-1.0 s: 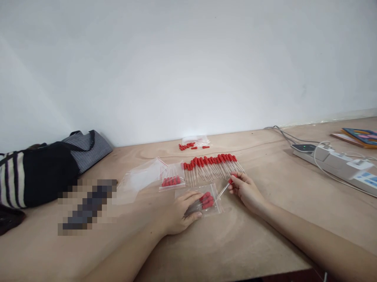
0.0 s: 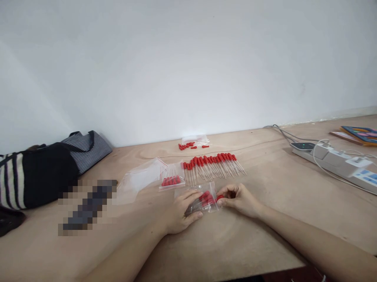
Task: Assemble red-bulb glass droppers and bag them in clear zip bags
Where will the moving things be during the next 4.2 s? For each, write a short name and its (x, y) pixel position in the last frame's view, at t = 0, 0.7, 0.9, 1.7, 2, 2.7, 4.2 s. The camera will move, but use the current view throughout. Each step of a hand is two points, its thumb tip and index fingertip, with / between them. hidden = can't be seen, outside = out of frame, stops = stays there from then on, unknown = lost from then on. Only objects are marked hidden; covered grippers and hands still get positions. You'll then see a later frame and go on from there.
clear zip bag of red-bulb droppers: (199, 199) (200, 202) (200, 202) (200, 202) (200, 202) (200, 200) (202, 206)
red-bulb glass dropper: (211, 202) (201, 210) (201, 211) (201, 210) (201, 210) (201, 209) (202, 217)
red-bulb glass dropper: hidden (239, 164) (240, 163) (231, 176) (225, 179) (203, 191) (200, 199)
left hand: (201, 214)/(204, 194) (201, 214)/(206, 196) (199, 213)/(204, 197) (199, 215)/(203, 195) (199, 216)/(203, 195) (198, 215)/(201, 189) (200, 222)/(201, 191)
right hand: (219, 203)/(219, 201) (223, 180)/(226, 181) (232, 160)/(234, 161) (231, 168)/(234, 161) (227, 173)/(231, 172) (209, 188)/(210, 188) (211, 195)/(214, 193)

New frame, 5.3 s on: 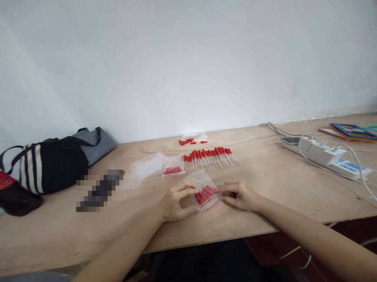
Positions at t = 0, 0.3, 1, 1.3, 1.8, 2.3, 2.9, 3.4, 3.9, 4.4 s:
clear zip bag of red-bulb droppers: (201, 189) (200, 185) (200, 182) (199, 180) (197, 177) (197, 176) (200, 176) (197, 177) (196, 180) (195, 176)
left hand: (198, 207)/(200, 193) (196, 203)/(201, 203) (197, 195)/(197, 196) (199, 193)/(201, 194) (199, 189)/(201, 191) (197, 188)/(200, 189) (195, 188)/(198, 189) (190, 189)/(194, 191) (195, 199)/(195, 180) (195, 187)/(194, 174)
right hand: (222, 200)/(215, 195) (217, 196)/(214, 198) (212, 194)/(213, 195) (210, 193)/(210, 193) (205, 190)/(204, 189) (203, 189)/(203, 188) (203, 190)/(204, 191) (217, 184)/(215, 185) (209, 197)/(197, 183) (208, 186)/(197, 178)

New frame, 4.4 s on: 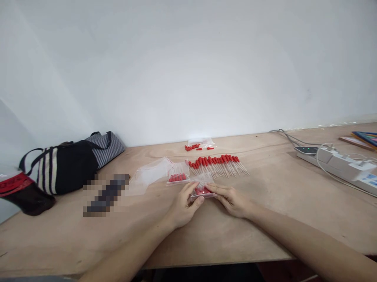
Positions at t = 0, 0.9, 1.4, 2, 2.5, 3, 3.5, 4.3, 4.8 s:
clear zip bag of red-bulb droppers: (201, 186) (177, 166) (175, 163) (172, 159) stops
clear zip bag: hidden hidden hidden hidden (147, 171) (146, 173) (147, 168) (195, 190) (194, 188)
left hand: (200, 197)/(200, 183) (175, 167)/(179, 164) (183, 176)/(184, 171) (160, 170)/(156, 167) (147, 171)/(149, 169) (154, 176)/(151, 173) (149, 168)/(153, 167) (209, 203)/(208, 181) (206, 200)/(205, 179)
right hand: (215, 197)/(203, 188) (218, 210)/(208, 193) (216, 207)/(208, 195) (201, 181)/(198, 173) (198, 176)/(197, 170) (193, 180)/(191, 167) (196, 172)/(194, 164) (217, 191)/(213, 190) (219, 211)/(203, 188)

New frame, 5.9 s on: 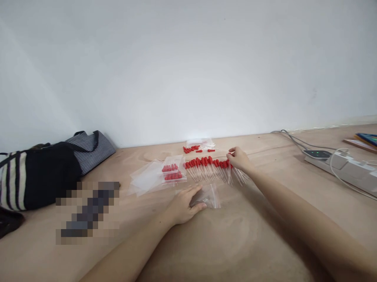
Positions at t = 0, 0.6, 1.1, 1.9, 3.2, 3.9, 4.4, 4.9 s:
red-bulb glass dropper: (230, 168) (221, 184) (205, 201) stops
red-bulb glass dropper: hidden hidden hidden (235, 169) (235, 183) (226, 190) (208, 197) (206, 198)
left hand: (205, 206)/(204, 187) (205, 205)/(205, 185) (208, 211)/(206, 187) (196, 211)/(200, 196) stops
right hand: (229, 156)/(229, 155) (229, 175)/(231, 176) (213, 202)/(213, 202) (230, 160)/(232, 160) (245, 169)/(246, 173) (234, 180)/(235, 182) (221, 203)/(220, 196) (231, 161)/(233, 161)

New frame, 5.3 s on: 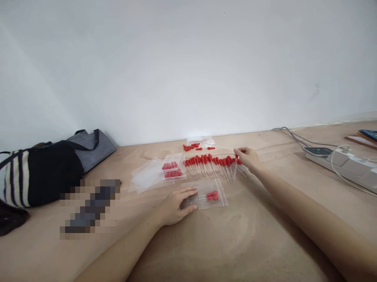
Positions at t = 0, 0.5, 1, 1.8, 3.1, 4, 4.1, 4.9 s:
red-bulb glass dropper: (236, 167) (237, 177) (224, 180) (204, 191) stops
red-bulb glass dropper: hidden hidden hidden (233, 171) (227, 175) (204, 188) stops
right hand: (235, 150)/(236, 154) (243, 162)/(245, 166) (232, 169)/(235, 173) (228, 169)/(226, 170) (230, 170)/(233, 169) (212, 184)/(211, 185) (213, 184)/(211, 188) (238, 172)/(240, 176)

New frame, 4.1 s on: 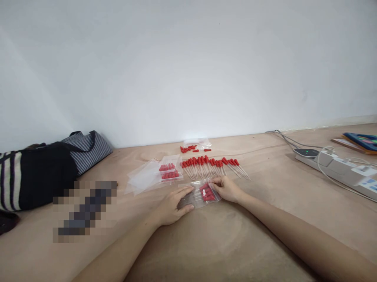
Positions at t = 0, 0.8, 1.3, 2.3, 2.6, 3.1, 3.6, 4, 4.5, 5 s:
red-bulb glass dropper: hidden (231, 170) (223, 158) (216, 180) (229, 177) (231, 178) (214, 182) (209, 184) (205, 186) (200, 187)
right hand: (209, 184)/(207, 189) (233, 173)/(235, 177) (233, 160)/(230, 161) (211, 188)/(208, 189) (230, 178)/(225, 178) (235, 177)/(231, 179) (218, 185)/(214, 184) (220, 183)/(215, 184) (214, 182)/(213, 177) (210, 185)/(206, 177)

